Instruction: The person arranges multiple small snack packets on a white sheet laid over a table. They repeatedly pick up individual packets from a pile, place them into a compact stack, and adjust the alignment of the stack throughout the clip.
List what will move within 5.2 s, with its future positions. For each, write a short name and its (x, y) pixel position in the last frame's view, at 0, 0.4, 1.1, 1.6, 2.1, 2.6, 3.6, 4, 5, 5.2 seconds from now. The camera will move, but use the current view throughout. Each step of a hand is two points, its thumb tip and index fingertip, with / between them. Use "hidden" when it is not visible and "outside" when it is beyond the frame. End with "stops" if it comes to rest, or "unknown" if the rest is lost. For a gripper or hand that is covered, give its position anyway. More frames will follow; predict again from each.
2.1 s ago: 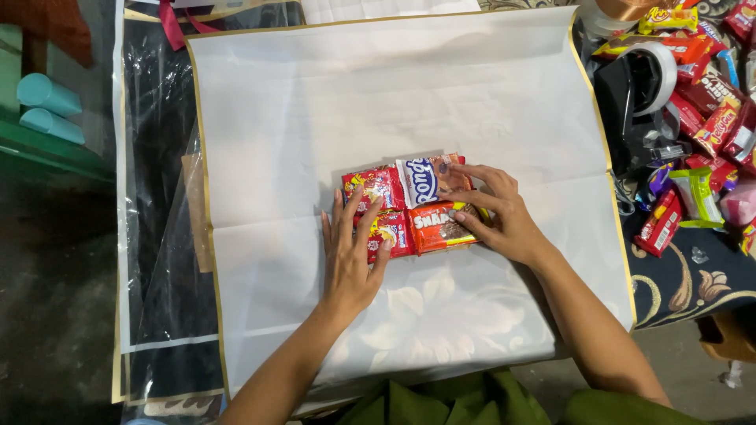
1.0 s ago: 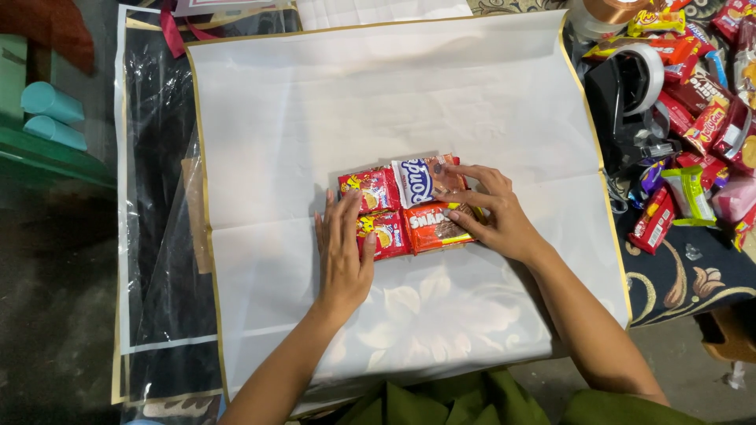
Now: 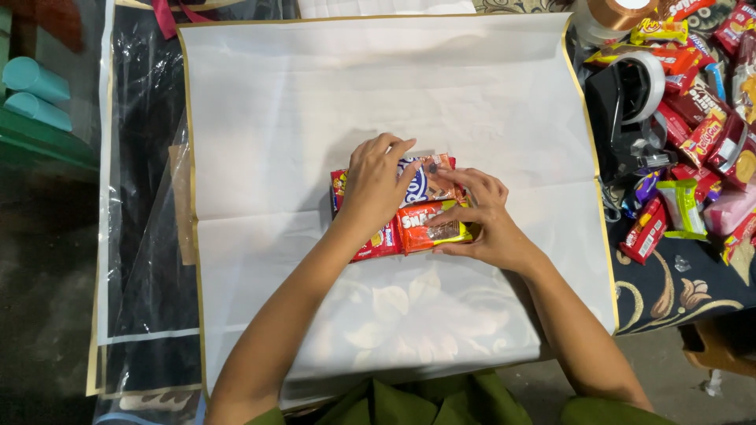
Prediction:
orange Snaps snack packet: (435, 226) (436, 226) (461, 224) (446, 213) (444, 226) (434, 233) (437, 280) (437, 270) (451, 278) (452, 278)
left hand: (416, 161)/(414, 144) (419, 169)/(416, 159) (418, 162)/(422, 154) (422, 232)/(420, 206) (412, 248)/(403, 229) (408, 240)/(388, 198) (430, 260)/(428, 216) (444, 270)/(432, 254) (452, 285)/(449, 240) (448, 289)/(439, 239)
right hand: (432, 254)/(429, 223) (431, 250)/(430, 225) (462, 233)/(459, 214) (487, 245)/(482, 183) (493, 193)/(482, 211) (471, 210)/(477, 169) (462, 254)/(450, 254) (467, 235)/(461, 235) (449, 247)/(455, 249) (449, 252)/(453, 251)

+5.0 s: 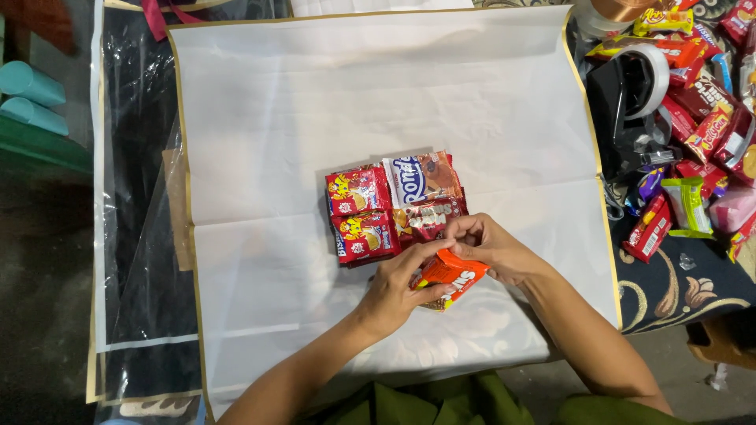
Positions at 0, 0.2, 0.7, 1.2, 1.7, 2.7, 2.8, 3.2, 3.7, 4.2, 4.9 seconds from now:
orange Snaps snack packet: (450, 279) (452, 278) (431, 261) (430, 271) (433, 268) (438, 267) (438, 267) (440, 271) (458, 288) (456, 295) (445, 305)
small piece of clear tape: hidden hidden hidden hidden hidden (667, 155) (668, 154) (664, 156) (486, 271) (469, 284) hidden
left hand: (451, 287)/(447, 241) (448, 290)/(438, 240) (432, 268)/(408, 235) (420, 251)/(415, 235) (425, 255)/(420, 238) (430, 257)/(418, 239) (431, 258)/(419, 241) (439, 272)/(426, 248) (456, 297)/(448, 278) (452, 299)/(444, 276) (446, 313)/(434, 288)
right hand: (448, 247)/(454, 249) (449, 252)/(452, 251) (450, 272)/(440, 232) (439, 266)/(434, 236) (601, 156)/(598, 152) (675, 158)/(659, 170) (678, 158)/(660, 168) (682, 149)/(666, 164) (482, 265)/(473, 268) (468, 280)/(412, 262) (446, 306)/(411, 274)

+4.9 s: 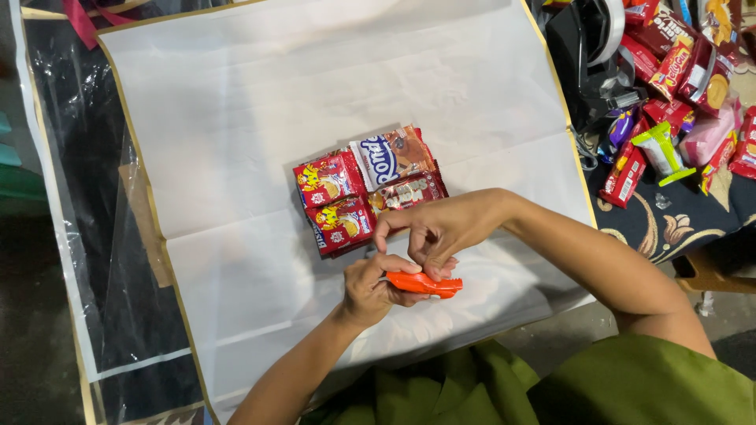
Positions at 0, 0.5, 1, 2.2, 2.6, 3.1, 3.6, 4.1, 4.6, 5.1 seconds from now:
orange Snaps snack packet: (425, 284) (384, 247) (436, 188) (405, 205) stops
left hand: (427, 292)/(413, 269) (379, 252)/(353, 237) (319, 199)/(309, 187) (398, 237)/(367, 177) (394, 231)/(355, 175) (344, 218)/(334, 172) (344, 218)/(333, 172) (385, 222)/(377, 179) (381, 223)/(362, 174) (381, 225)/(361, 173)
right hand: (425, 287)/(387, 259) (416, 243)/(377, 225) (457, 161)/(440, 158) (395, 214)/(390, 153) (394, 219)/(388, 157) (388, 216)/(384, 158) (392, 207)/(383, 158) (403, 180)/(393, 154) (410, 185)/(394, 161) (412, 182)/(392, 165)

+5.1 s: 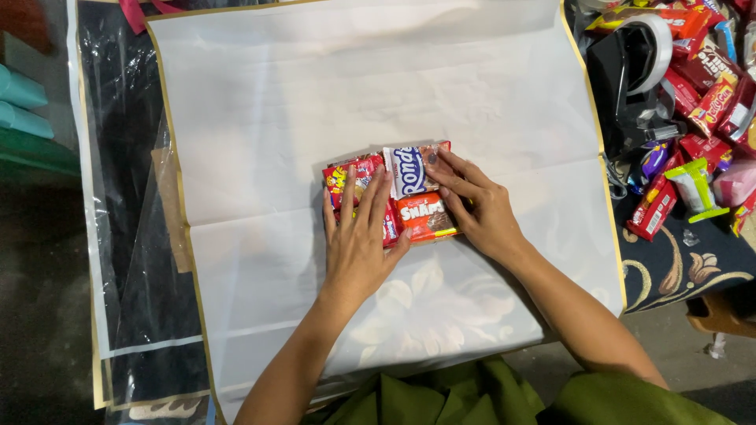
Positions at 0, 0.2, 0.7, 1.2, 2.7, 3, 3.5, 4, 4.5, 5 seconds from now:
left hand: (407, 230)/(393, 177) (407, 230)/(390, 180) (407, 225)/(405, 184) (404, 222)/(398, 175) (371, 208)/(365, 170) (374, 210)/(363, 167) (371, 214)/(344, 159) (360, 247)/(344, 180) (382, 229)/(396, 220) (384, 218)/(382, 184)
right hand: (443, 191)/(424, 172) (447, 185)/(431, 166) (444, 187)/(427, 172) (422, 211)/(420, 162) (417, 219)/(408, 174) (417, 220)/(408, 173) (417, 224)/(408, 175) stops

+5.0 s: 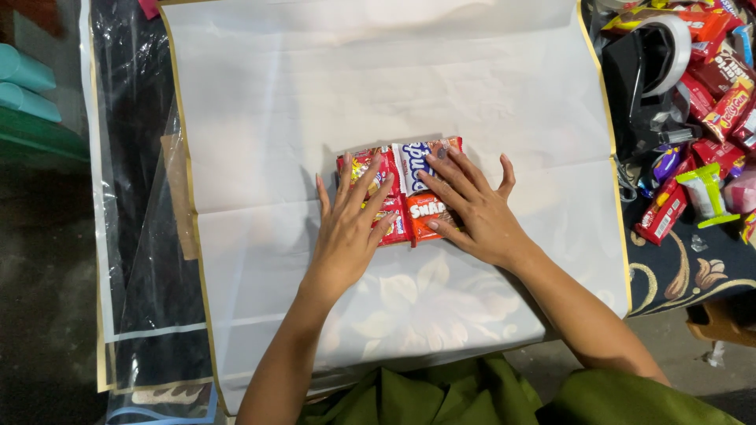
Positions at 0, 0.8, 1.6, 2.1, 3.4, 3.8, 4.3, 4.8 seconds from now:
left hand: (395, 213)/(394, 179) (394, 215)/(399, 183) (394, 214)/(388, 173) (378, 203)/(359, 158) (413, 226)/(417, 189) (410, 225)/(412, 186) stops
right hand: (426, 224)/(420, 173) (429, 213)/(419, 178) (428, 215)/(418, 173) (431, 214)/(423, 169) (448, 220)/(445, 168) (433, 241)/(430, 180) (433, 246)/(429, 175) (429, 246)/(423, 189)

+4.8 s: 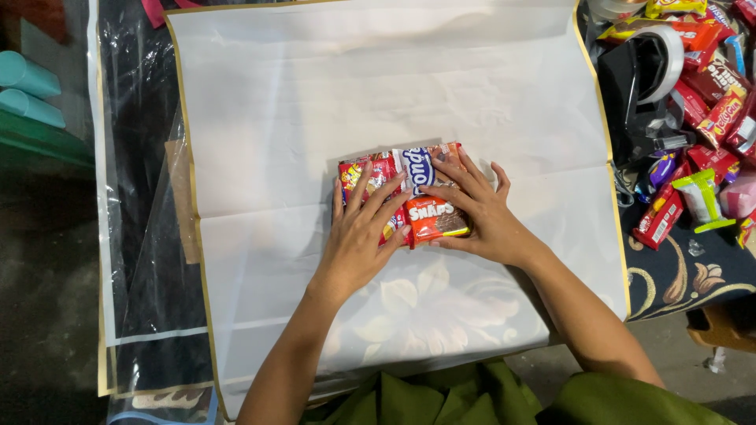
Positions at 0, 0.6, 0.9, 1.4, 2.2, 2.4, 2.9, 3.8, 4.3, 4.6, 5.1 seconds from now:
left hand: (409, 227)/(409, 193) (408, 225)/(403, 179) (376, 230)/(359, 170) (374, 227)/(360, 171) (405, 224)/(395, 176) (408, 224)/(392, 174) (405, 221)/(393, 180) (347, 191)/(338, 163) stops
right hand: (428, 249)/(422, 192) (430, 247)/(423, 191) (430, 248)/(423, 191) (430, 247)/(423, 191) (419, 245)/(414, 198) (425, 230)/(423, 179) (423, 227)/(421, 179) (420, 241)/(412, 203) (410, 257)/(399, 232) stops

